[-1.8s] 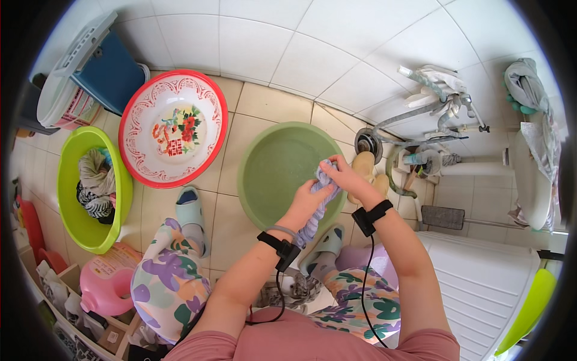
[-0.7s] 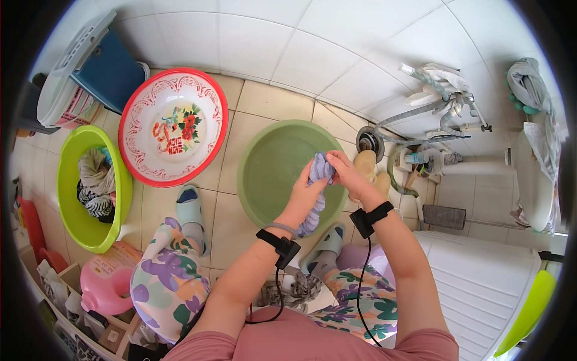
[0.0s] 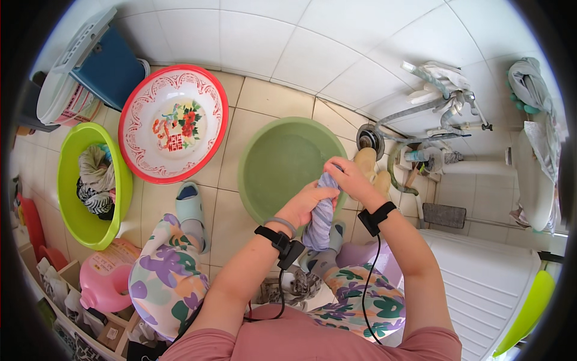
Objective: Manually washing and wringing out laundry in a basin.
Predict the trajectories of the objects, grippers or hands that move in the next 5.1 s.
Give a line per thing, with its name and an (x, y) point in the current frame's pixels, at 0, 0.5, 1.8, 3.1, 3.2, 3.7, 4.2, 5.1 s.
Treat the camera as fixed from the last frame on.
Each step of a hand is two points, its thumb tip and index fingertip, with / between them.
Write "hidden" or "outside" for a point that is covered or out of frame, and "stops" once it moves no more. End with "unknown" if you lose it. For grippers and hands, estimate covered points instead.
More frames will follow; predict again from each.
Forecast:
lavender garment: (322, 210) (316, 190) (195, 129) stops
pink striped garment: (113, 195) (113, 195) (113, 195) (113, 195) (111, 191) (115, 190) (47, 170) (311, 155)
left hand: (335, 188)/(336, 188) (328, 189)/(317, 185) (67, 147)/(71, 151) (94, 195)/(98, 189) (111, 198)/(116, 192) (116, 194)/(119, 191) (34, 155)/(34, 140) (290, 157)/(292, 157)
right hand: (326, 168)/(326, 168) (314, 165)/(319, 171) (302, 178)/(297, 174) (277, 184)/(276, 184) (275, 186)/(275, 185) (284, 188)/(284, 186) (264, 182)/(260, 169) (341, 153)/(343, 153)

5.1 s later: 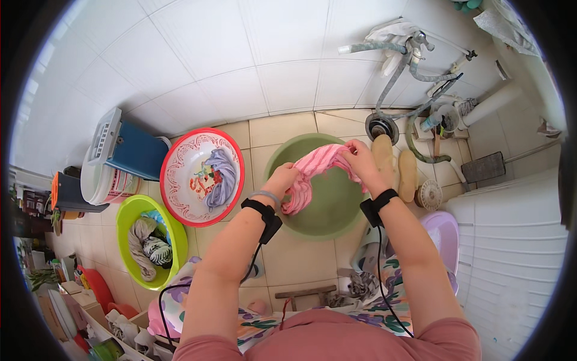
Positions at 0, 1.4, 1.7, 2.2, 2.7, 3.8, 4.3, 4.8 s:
pink striped garment: (315, 163) (309, 189) (306, 195) (299, 194) (295, 192) (308, 197) (308, 198) (298, 191)
left hand: (299, 172)/(302, 171) (299, 179)/(299, 171) (300, 188)/(301, 177) (304, 170)/(312, 174) (303, 173)/(310, 175) (298, 168)/(303, 170) (302, 172)/(305, 174) (307, 172)/(313, 174)
right hand: (341, 151)/(344, 150) (330, 186)/(329, 177) (326, 193)/(325, 173) (307, 192)/(309, 182) (303, 180)/(309, 176) (322, 166)/(326, 171) (317, 189)/(322, 170) (306, 182)/(310, 180)

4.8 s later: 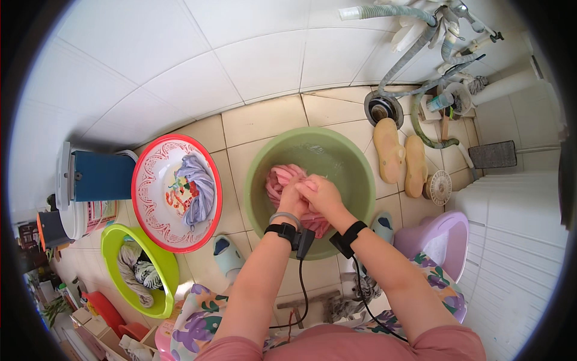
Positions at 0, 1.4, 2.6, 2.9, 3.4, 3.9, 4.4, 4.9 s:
pink striped garment: (294, 192) (312, 192) (312, 193) (296, 194) (312, 188) (309, 194) (309, 204) (297, 202)
left hand: (302, 173)/(311, 174) (304, 173)/(312, 176) (309, 180)/(315, 180) (295, 177)/(310, 179) (294, 166)/(304, 174) (294, 171)/(305, 172) (308, 187)/(313, 191) (298, 183)/(308, 186)
right hand: (303, 190)/(307, 185) (319, 184)/(317, 165) (311, 176)/(317, 178) (301, 188)/(305, 182) (322, 170)/(323, 159) (307, 197)/(307, 183) (312, 201)/(318, 195) (306, 197)/(308, 191)

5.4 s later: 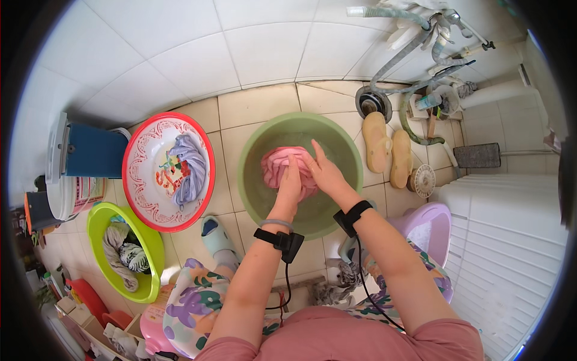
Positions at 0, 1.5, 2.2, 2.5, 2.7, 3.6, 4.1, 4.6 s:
pink striped garment: (288, 169) (292, 172) (290, 180) (293, 178) (299, 188) (293, 182) (296, 191) (299, 175)
left hand: (291, 156)/(302, 159) (288, 158)/(280, 151) (282, 163)/(288, 164) (284, 160)/(289, 164) (286, 162)/(289, 163) (276, 153)/(284, 156) (283, 156)/(293, 161) (281, 162)/(264, 155)
right hand: (306, 162)/(309, 145) (304, 171)/(302, 150) (286, 195)/(287, 185) (289, 176)/(291, 170) (294, 166)/(295, 166) (290, 186)/(289, 170) (291, 164)/(298, 165) (303, 182)/(306, 161)

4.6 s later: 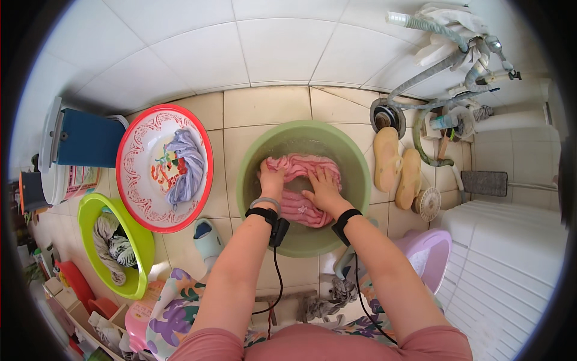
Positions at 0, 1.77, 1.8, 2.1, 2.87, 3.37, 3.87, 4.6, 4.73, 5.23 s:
pink striped garment: (301, 185) (291, 182) (292, 182) (309, 195) (315, 184) (320, 181) (313, 189) (320, 186) (314, 183) (312, 182)
left hand: (284, 169)/(266, 160) (313, 189)/(326, 189) (312, 188)/(330, 189) (291, 183)/(321, 173) (297, 165)/(313, 160) (306, 169)/(318, 164) (298, 165)/(305, 166) (323, 177)/(330, 174) (322, 179)/(327, 174) (324, 189)/(322, 179)
right hand: (304, 192)/(310, 171) (329, 190)/(330, 177) (331, 193)/(332, 179) (340, 225)/(332, 197) (348, 207)/(357, 171) (353, 188)/(350, 178) (340, 198)/(346, 172) (337, 191)/(347, 178) (351, 170)/(350, 170) (335, 188)/(327, 204)

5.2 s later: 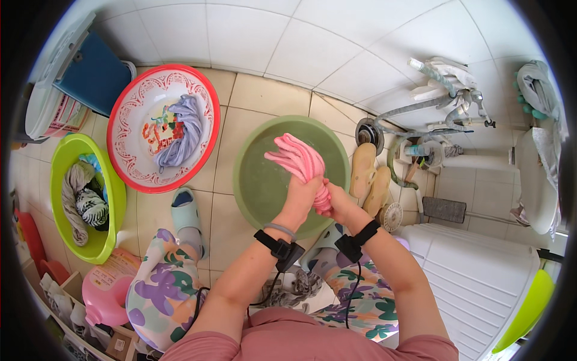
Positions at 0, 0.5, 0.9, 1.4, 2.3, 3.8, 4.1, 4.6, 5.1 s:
pink striped garment: (307, 170) (318, 180) (328, 186) (311, 178) (326, 183) (320, 189) (324, 199) (319, 206) (321, 205)
left hand: (320, 176)/(318, 169) (320, 162)/(324, 165) (319, 169)/(335, 175) (325, 192)/(309, 175) (313, 164)/(330, 178) (319, 164)/(327, 169) (323, 170)/(339, 186) (331, 182)/(318, 164) (332, 179)/(321, 170)
right hand: (323, 180)/(314, 193) (339, 174)/(318, 175) (343, 153)/(319, 149) (305, 165)/(307, 151) (352, 142)/(321, 138) (340, 163)/(333, 151) (346, 154)/(329, 139) (323, 160)/(324, 160) (328, 157)/(325, 163)

